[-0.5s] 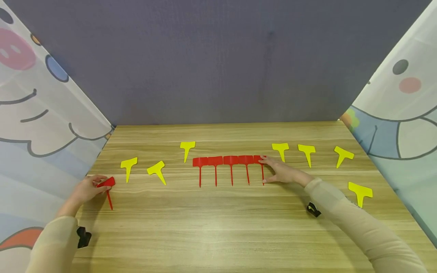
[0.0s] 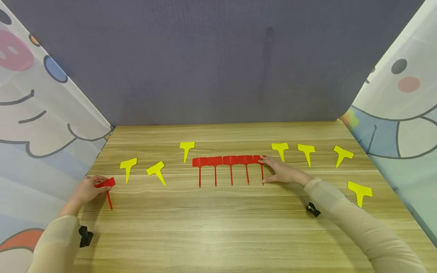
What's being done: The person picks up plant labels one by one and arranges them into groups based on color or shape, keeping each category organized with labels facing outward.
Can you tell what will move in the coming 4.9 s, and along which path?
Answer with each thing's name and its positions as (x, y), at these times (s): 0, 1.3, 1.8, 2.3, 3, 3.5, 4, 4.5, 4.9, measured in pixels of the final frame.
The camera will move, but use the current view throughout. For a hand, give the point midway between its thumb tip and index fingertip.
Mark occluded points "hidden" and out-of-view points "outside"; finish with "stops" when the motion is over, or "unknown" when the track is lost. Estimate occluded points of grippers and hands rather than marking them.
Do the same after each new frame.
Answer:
red T-shaped plant label: (106, 186) (105, 185) (107, 186) (117, 180) (137, 172) (155, 168) (169, 164) (177, 164) (180, 165)
left hand: (101, 187) (99, 185) (101, 181) (110, 175) (132, 166) (150, 162) (165, 160) (174, 160) (177, 160)

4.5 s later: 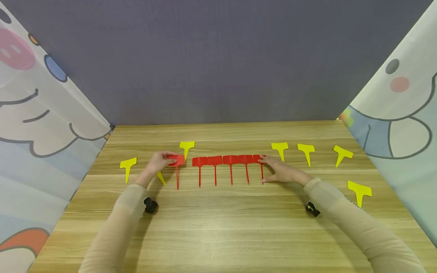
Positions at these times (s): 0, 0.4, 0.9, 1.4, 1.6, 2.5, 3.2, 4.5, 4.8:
left hand: (173, 159) (177, 160) (180, 161) (181, 162) (181, 162) (181, 162) (179, 160) (161, 159) (158, 161)

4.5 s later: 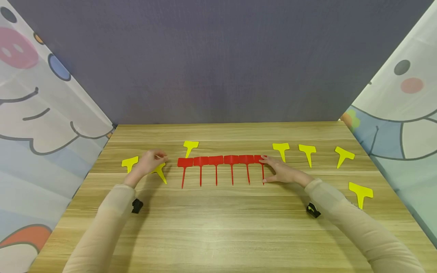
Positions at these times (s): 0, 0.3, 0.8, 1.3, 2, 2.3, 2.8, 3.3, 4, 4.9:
left hand: (163, 158) (159, 160) (155, 165) (154, 166) (155, 167) (157, 167) (157, 167) (156, 167) (151, 164) (160, 172)

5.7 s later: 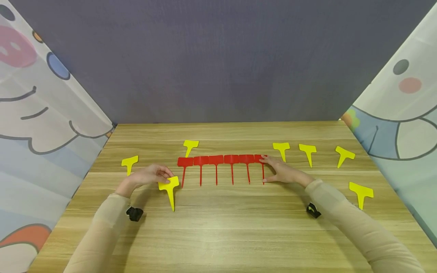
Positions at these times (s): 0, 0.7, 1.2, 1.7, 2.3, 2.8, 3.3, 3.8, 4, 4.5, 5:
yellow T-shaped plant label: (169, 187) (168, 195) stops
left hand: (167, 183) (167, 191) (168, 192) (169, 192) (169, 193) (171, 187) (171, 175) (174, 162) (177, 157) (183, 149) (187, 144)

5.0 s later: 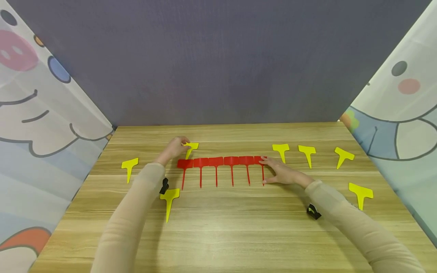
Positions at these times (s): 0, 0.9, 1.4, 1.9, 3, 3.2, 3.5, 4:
left hand: (187, 145) (191, 145) (190, 147) (190, 147) (182, 143) (181, 141) (178, 138) (179, 137)

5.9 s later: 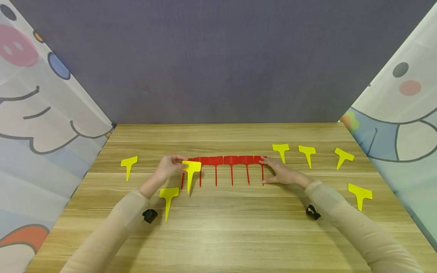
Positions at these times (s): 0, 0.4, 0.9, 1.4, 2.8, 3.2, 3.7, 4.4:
yellow T-shaped plant label: (191, 170) (191, 178) (189, 185) (189, 190) (188, 195) stops
left hand: (185, 166) (184, 174) (183, 180) (182, 186) (183, 192) (183, 193) (176, 183) (156, 170)

